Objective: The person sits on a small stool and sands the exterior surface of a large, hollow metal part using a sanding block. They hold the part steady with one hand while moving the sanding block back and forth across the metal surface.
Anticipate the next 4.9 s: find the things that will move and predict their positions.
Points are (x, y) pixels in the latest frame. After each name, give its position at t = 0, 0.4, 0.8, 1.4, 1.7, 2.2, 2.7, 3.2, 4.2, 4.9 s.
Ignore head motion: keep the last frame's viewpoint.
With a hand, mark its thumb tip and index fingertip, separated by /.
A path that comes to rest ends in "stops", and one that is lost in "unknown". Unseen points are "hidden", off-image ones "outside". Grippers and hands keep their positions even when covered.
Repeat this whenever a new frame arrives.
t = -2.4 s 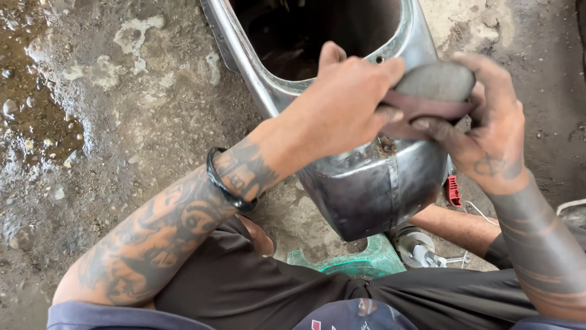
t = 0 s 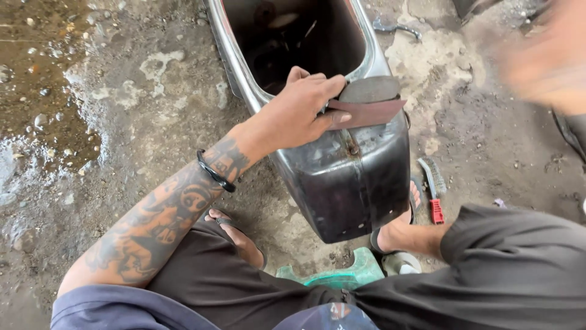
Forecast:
gray sanding block with maroon sandpaper: (368, 101) (365, 110) (373, 120) (382, 116) (351, 111) (360, 97) (350, 113) (355, 115) (361, 126) (344, 130)
left hand: (345, 118)/(338, 100) (342, 126)/(335, 106) (346, 133)/(340, 115) (350, 129)/(347, 110) (323, 126)/(321, 102) (315, 100)/(314, 77) (293, 105)/(294, 92) (293, 106)/(293, 93) (285, 106)/(293, 90) (286, 105)/(295, 90)

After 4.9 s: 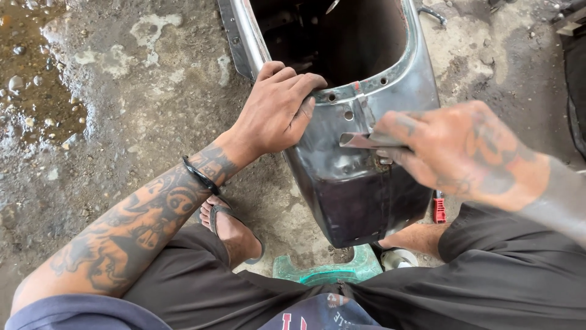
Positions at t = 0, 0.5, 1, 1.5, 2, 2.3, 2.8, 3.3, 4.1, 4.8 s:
gray sanding block with maroon sandpaper: (377, 140) (400, 129) (397, 113) (403, 111) (418, 125) (421, 129) (411, 124) (403, 121) (393, 118) (397, 126)
right hand: (411, 156)/(380, 135) (403, 145)/(396, 130) (402, 127)/(392, 99) (407, 124)/(406, 99) (441, 133)/(411, 109) (432, 142)/(399, 102) (411, 140)/(402, 108) (419, 137)/(407, 113) (402, 130)/(394, 101) (397, 130)/(384, 98)

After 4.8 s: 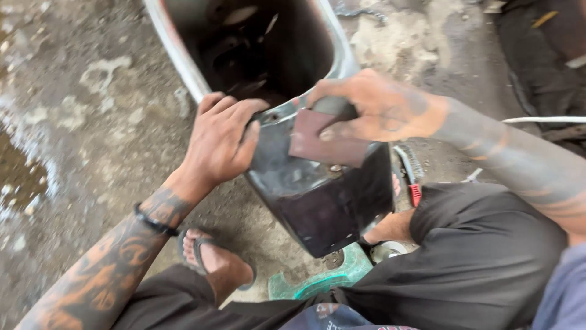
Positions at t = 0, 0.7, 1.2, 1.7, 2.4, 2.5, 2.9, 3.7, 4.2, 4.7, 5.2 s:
gray sanding block with maroon sandpaper: (330, 131) (335, 111) (329, 132) (333, 123) (344, 112) (347, 106) (346, 117) (348, 99) (352, 104) (377, 140) (354, 143)
right hand: (331, 135)/(312, 109) (333, 123)/(318, 95) (332, 135)/(308, 106) (341, 131)/(315, 100) (352, 124)/(328, 94) (348, 118)/(330, 90) (359, 124)/(331, 97) (350, 115)/(332, 88) (352, 119)/(337, 84) (384, 156)/(378, 133) (368, 160)/(341, 145)

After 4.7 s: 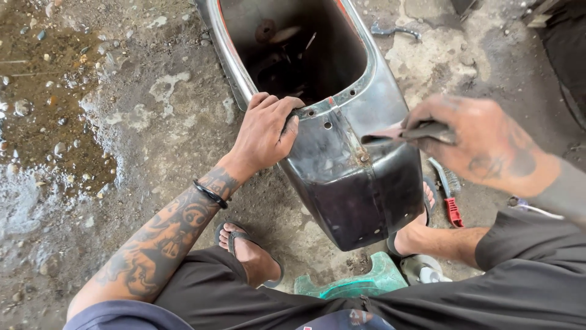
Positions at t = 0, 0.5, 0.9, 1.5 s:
gray sanding block with maroon sandpaper: (410, 134) (387, 136) (360, 154) (376, 140)
right hand: (418, 150)/(411, 127) (401, 152)/(375, 138) (364, 175)/(351, 162) (382, 145)/(371, 140)

